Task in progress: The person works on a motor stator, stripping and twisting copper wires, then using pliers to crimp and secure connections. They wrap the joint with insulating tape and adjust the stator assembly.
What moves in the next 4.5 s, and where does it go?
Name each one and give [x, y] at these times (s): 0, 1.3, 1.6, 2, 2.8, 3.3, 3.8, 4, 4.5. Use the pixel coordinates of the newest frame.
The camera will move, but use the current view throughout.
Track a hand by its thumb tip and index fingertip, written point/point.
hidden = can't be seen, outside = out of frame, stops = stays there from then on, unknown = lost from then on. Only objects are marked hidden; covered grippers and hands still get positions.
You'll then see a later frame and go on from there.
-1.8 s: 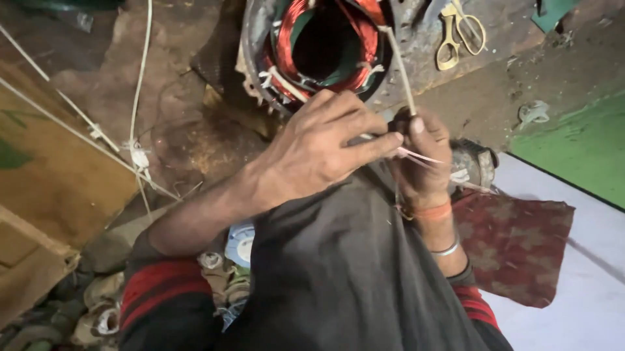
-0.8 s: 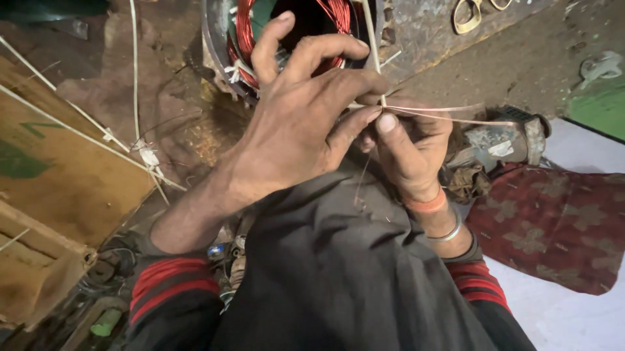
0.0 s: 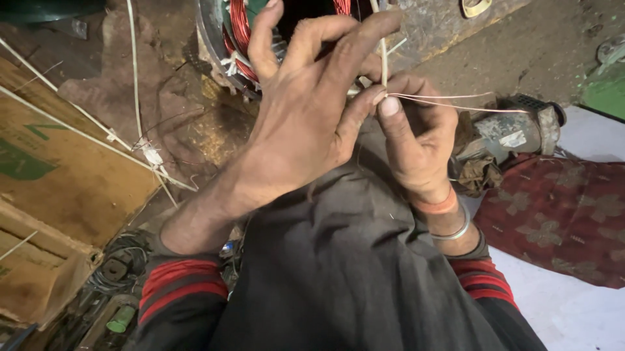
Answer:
copper wire leads with white sleeves: [386, 95] [382, 89] [374, 94] [376, 99] [381, 100] [382, 106] [384, 108] [388, 110] [385, 104]
left hand: [375, 92]/[382, 15] [371, 90]/[386, 29] [372, 93]/[390, 27] [371, 101]/[379, 34] [378, 107]/[390, 89] [378, 106]/[390, 73] [382, 108]/[369, 76] [382, 108]/[365, 78] [381, 108]/[371, 85]
right hand: [385, 99]/[379, 98] [385, 109]/[371, 95] [372, 110]/[360, 96] [372, 114]/[365, 105] [384, 106]/[372, 110] [390, 108]/[378, 117] [394, 109]/[380, 135] [399, 125]/[388, 116] [380, 104]/[392, 96]

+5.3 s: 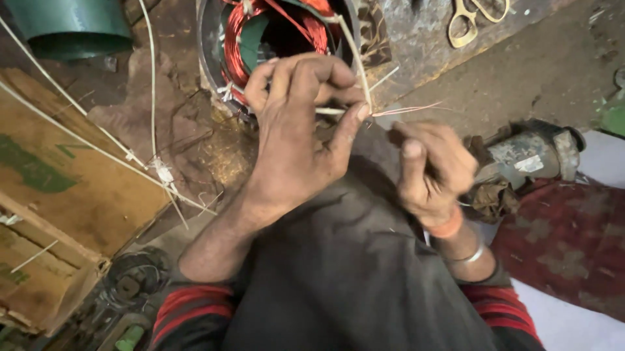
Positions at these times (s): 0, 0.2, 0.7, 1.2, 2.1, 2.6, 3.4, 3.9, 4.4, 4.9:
left hand: [363, 108]/[345, 74] [365, 110]/[345, 77] [367, 112]/[342, 74] [363, 114]/[342, 95] [368, 114]/[351, 95] [371, 113]/[354, 83] [373, 115]/[355, 97] [376, 111]/[355, 91] [369, 113]/[350, 95] [370, 110]/[354, 90]
right hand: [403, 136]/[397, 125] [393, 126]/[397, 122] [375, 117]/[382, 107] [392, 134]/[401, 129] [401, 132]/[380, 135] [379, 123]/[390, 111] [402, 131]/[413, 120] [377, 116]/[390, 106] [390, 137]/[403, 121] [379, 135]/[388, 122]

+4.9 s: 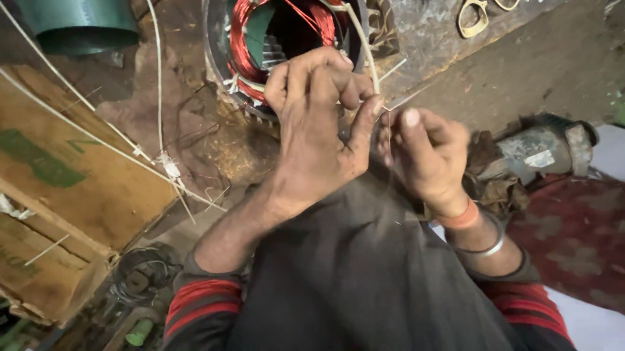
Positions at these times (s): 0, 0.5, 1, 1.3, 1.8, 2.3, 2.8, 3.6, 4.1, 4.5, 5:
right hand: [382, 130]/[391, 117] [382, 103]/[397, 88] [393, 119]/[412, 104] [396, 107]/[382, 125] [386, 112]/[396, 101] [404, 120]/[425, 107] [381, 127]/[385, 119] [416, 117]/[419, 108] [388, 117]/[401, 107] [396, 148]/[395, 138] [390, 114]/[394, 106]

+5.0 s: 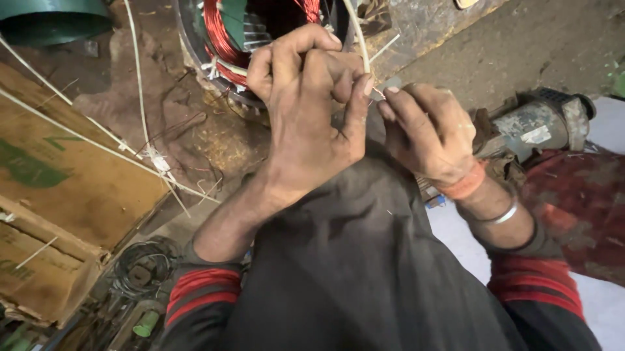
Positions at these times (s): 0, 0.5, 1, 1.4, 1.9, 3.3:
copper wire leads with white sleeves: [375, 90] [377, 85] [375, 86] [371, 78] [429, 56] [376, 91]
green insulation paper roll: [53, 19] [53, 19] [53, 19] [53, 19] hidden outside
left hand: [369, 78]/[349, 66] [370, 82]/[355, 80] [366, 83]/[353, 64] [363, 84]/[354, 70] [413, 41]/outside outside
right hand: [385, 97]/[389, 88] [428, 104]/[417, 103] [384, 97]/[395, 87] [404, 103]/[387, 99] outside unknown

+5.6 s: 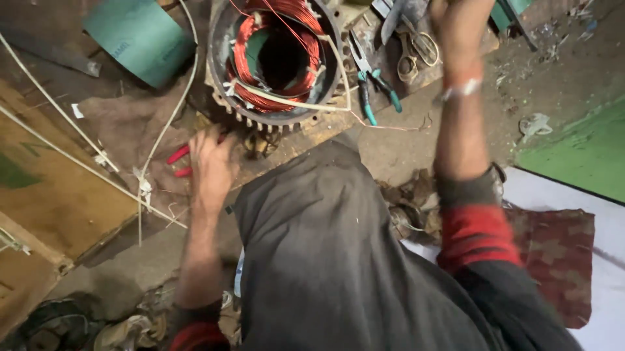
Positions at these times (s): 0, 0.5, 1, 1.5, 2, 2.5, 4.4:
red-handled pliers: [203, 151] [217, 145] [217, 145] [217, 145] [217, 145] [217, 145] [189, 152]
dark steel snips: hidden hidden hidden [459, 116] [435, 131] [433, 127] [428, 46]
left hand: [240, 143]/[239, 122] [295, 169]/[273, 178] [371, 143]/[383, 130] [376, 145]/[371, 149] [381, 148]/[376, 152] [382, 147]/[373, 153] [244, 147]/[227, 121]

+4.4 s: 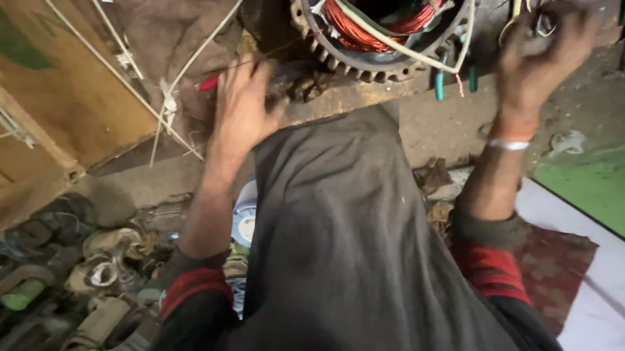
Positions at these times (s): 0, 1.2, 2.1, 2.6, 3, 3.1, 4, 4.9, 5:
copper wire leads with white sleeves: [458, 77] [458, 77] [458, 77] [458, 77] [458, 77] [458, 77] [449, 79] [434, 82] [434, 82]
red-handled pliers: [229, 80] [347, 159] [477, 177] [461, 142] [468, 134] [466, 135] [435, 145] [429, 141] [428, 142]
teal-handled needle-nose pliers: [456, 60] [320, 189] [367, 181] [356, 147] [374, 116] [375, 115] [370, 118] stops
dark steel snips: [542, 20] [594, 8] hidden hidden hidden hidden hidden hidden hidden
left hand: [289, 89]/[278, 53] [344, 207]/[362, 136] [359, 205]/[394, 158] [336, 171]/[353, 125] [357, 137]/[360, 113] [358, 135]/[361, 113] [351, 131]/[363, 106] [354, 133]/[367, 121] [359, 134]/[368, 122]
right hand: [501, 22]/[519, 4] [338, 245]/[353, 210] [439, 182]/[445, 158] [423, 175]/[427, 147] [428, 168]/[429, 147] [428, 169]/[426, 149] [425, 173]/[435, 149] stops

